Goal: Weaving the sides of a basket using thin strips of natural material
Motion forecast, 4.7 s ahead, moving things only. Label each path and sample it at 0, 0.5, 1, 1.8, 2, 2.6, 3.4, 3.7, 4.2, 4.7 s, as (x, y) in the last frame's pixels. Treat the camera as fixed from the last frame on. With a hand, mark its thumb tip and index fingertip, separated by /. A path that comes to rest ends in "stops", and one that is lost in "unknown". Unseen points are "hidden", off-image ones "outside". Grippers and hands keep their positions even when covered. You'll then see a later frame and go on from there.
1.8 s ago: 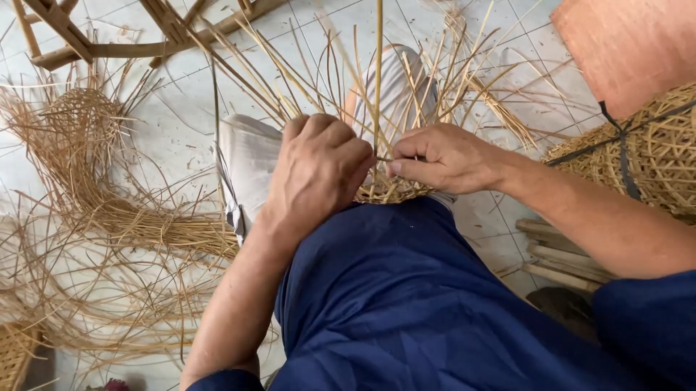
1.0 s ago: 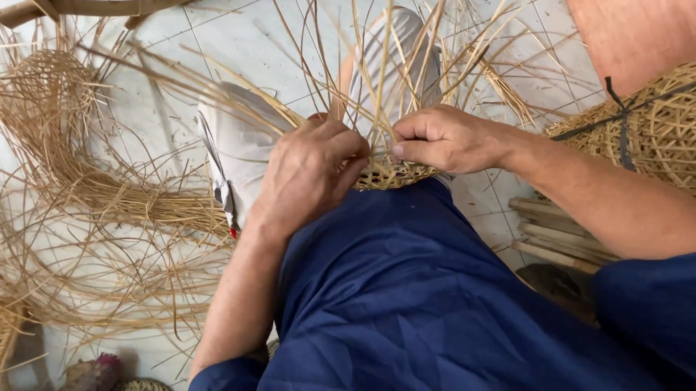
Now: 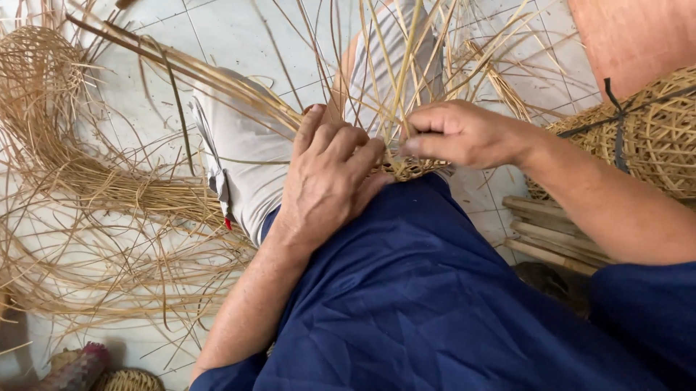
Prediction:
small unfinished woven basket: (402, 163) (409, 162) (406, 161) (412, 150) (410, 149) (414, 150) (412, 147) (399, 149) (400, 157) (396, 160)
long dark green weaving strip: (250, 162) (255, 155) (255, 151) (266, 140) (262, 140) (204, 105) (221, 85) (224, 72) (200, 33) (266, 107)
left hand: (396, 171)/(379, 145) (398, 173)/(385, 139) (394, 170)/(381, 137) (406, 164)/(399, 132) (401, 161)/(397, 128) (409, 160)/(388, 140) (404, 155)/(376, 141) (365, 141)/(354, 120) (363, 128)/(356, 111) (325, 160)/(274, 202)
right hand: (412, 142)/(420, 156) (395, 134)/(426, 157) (394, 132)/(402, 151) (425, 122)/(378, 105) (413, 116)/(364, 106) (424, 122)/(414, 135) (405, 131)/(398, 135) (400, 129)/(407, 145) (391, 143)/(395, 150) (400, 149)/(402, 160)

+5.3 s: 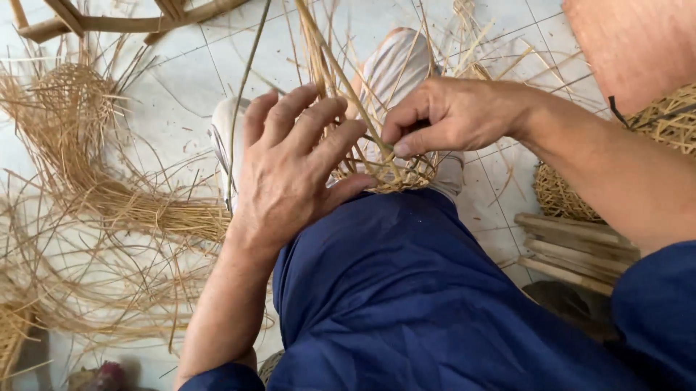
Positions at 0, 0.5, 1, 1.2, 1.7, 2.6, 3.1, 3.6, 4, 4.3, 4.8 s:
small unfinished woven basket: (389, 172) (399, 166) (397, 163) (395, 154) (386, 158) (390, 165) (392, 161) (395, 166) (393, 169) (384, 169) (387, 172)
long dark green weaving strip: (241, 92) (262, 100) (257, 106) (245, 96) (346, 134) (234, 103) (239, 102) (242, 107) (246, 111) (312, 151) (238, 97)
left hand: (380, 174)/(359, 123) (394, 169)/(367, 134) (383, 168)/(371, 136) (387, 154)/(377, 125) (343, 138)/(363, 100) (367, 167)/(373, 138) (375, 154)/(373, 140) (374, 159)/(376, 147) (378, 167)/(365, 134) (361, 176)/(345, 179) (350, 156)/(363, 143)
right hand: (396, 156)/(395, 163) (415, 154)/(420, 162) (414, 151)/(417, 155) (417, 137)/(418, 140) (409, 148)/(421, 152) (405, 151)/(405, 155) (411, 145)/(417, 149) (410, 147)/(410, 161) (395, 163)/(426, 161) (396, 163)/(426, 162) (391, 166)/(415, 167)

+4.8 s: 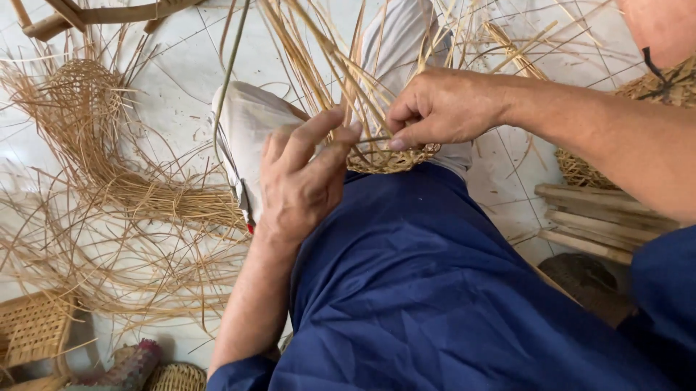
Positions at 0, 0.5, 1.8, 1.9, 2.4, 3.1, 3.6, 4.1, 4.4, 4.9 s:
small unfinished woven basket: (386, 155) (384, 154) (381, 157) (381, 157) (382, 160) (381, 162) (381, 169) (386, 167) stops
long dark green weaving strip: (226, 87) (304, 104) (308, 126) (306, 132) (303, 144) (273, 166) (284, 189) (278, 200) (280, 193) (292, 176)
left hand: (345, 142)/(357, 127) (357, 120)/(357, 109) (348, 102)/(336, 118) (355, 109)/(339, 119) (364, 120)/(369, 116) (334, 135)/(301, 143) (377, 119)/(358, 137) (383, 141)/(346, 130) (360, 151)/(358, 141) (364, 169)/(363, 141)
right hand: (392, 148)/(418, 149) (391, 146)/(411, 148) (389, 151)/(415, 153) (390, 153)/(418, 155) (392, 157)/(415, 156) (392, 157)/(418, 157) (393, 165)/(409, 168) (392, 166)/(421, 159) (388, 166)/(416, 162) (387, 161)/(417, 158)

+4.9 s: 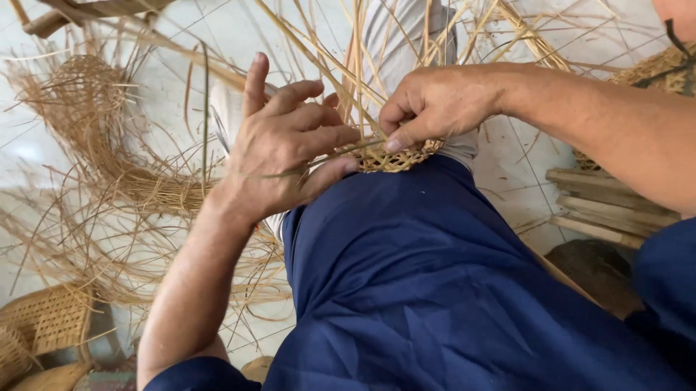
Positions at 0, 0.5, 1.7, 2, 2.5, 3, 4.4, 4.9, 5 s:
small unfinished woven basket: (385, 155) (390, 156) (389, 154) (387, 153) (386, 157) (379, 149) (404, 128) (398, 125) (398, 124)
long dark green weaving strip: (288, 171) (290, 158) (284, 159) (284, 177) (279, 186) (315, 128) (264, 94) stops
left hand: (360, 162)/(360, 132) (365, 149)/(361, 146) (365, 137)/(363, 142) (363, 143)/(363, 139) (374, 154)/(331, 137) (290, 227)/(282, 228) (377, 115)/(380, 90) (370, 111)/(370, 84) (369, 112)/(369, 84)
right hand: (386, 151)/(417, 148) (386, 153)/(418, 150) (379, 129)/(418, 149) (386, 129)/(429, 141) (367, 143)/(390, 154) (380, 133)/(413, 145) (409, 116)/(424, 118) (423, 127)/(421, 110) (422, 125)/(425, 104)

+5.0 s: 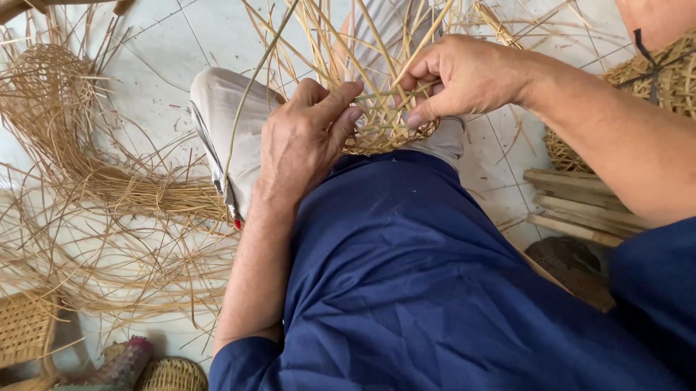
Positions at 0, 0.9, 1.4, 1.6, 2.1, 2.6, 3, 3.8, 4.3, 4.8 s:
small unfinished woven basket: (386, 125) (389, 127) (390, 137) (387, 138) (380, 134) (381, 132) (388, 122) (393, 132) (393, 142) (396, 144)
long dark green weaving strip: (248, 92) (232, 105) (241, 112) (343, 133) (260, 155) (323, 122) (339, 89) (321, 97) (318, 100) (367, 45)
left hand: (358, 112)/(358, 83) (376, 131)/(366, 91) (381, 139)/(345, 111) (333, 126)/(288, 139) (121, 211)/(61, 238) (47, 203)/outside (148, 285)/(135, 336) (376, 127)/(372, 110) (385, 118)/(380, 110) (389, 116)/(382, 125)
right hand: (410, 126)/(412, 105) (403, 103)/(408, 64) (407, 120)/(404, 113) (411, 124)/(405, 125) (400, 115)/(397, 118) (398, 117)/(398, 126) (406, 101)/(416, 110) (398, 103)/(413, 123) (391, 121)/(396, 127) (377, 117)/(387, 123)

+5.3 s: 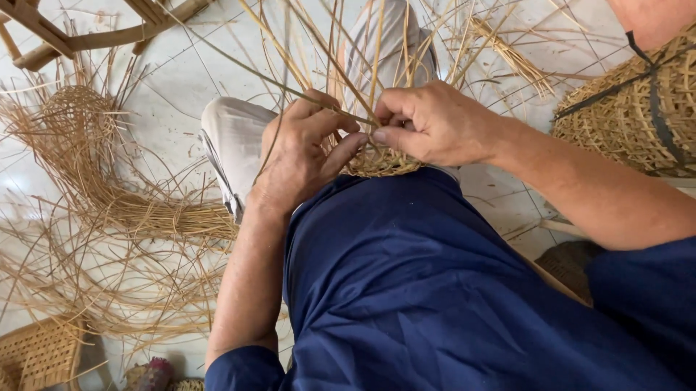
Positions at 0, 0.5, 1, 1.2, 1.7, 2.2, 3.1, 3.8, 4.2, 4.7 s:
small unfinished woven basket: (378, 159) (378, 162) (390, 166) (388, 164) (391, 166) (387, 166) (393, 167) (395, 167) (391, 165) (387, 175)
long dark green weaving strip: (277, 85) (278, 117) (267, 171) (274, 196) (254, 190) (268, 171) (279, 156) (249, 195) (251, 190) (238, 178)
left hand: (362, 136)/(356, 129) (355, 146)/(357, 138) (361, 154)/(353, 160) (359, 159)/(350, 165) (361, 163)/(363, 161) (357, 153)/(355, 157) (372, 153)/(365, 151) (365, 165)/(373, 155) (363, 164)/(371, 154) (359, 161)/(351, 162)
right hand: (385, 132)/(377, 132) (378, 136)/(381, 153) (382, 139)/(383, 159) (388, 133)/(392, 151) (360, 147)/(376, 153) (380, 144)/(384, 150) (378, 142)/(379, 151) (370, 112)/(382, 123) (451, 53)/(463, 48) (403, 129)/(418, 147)

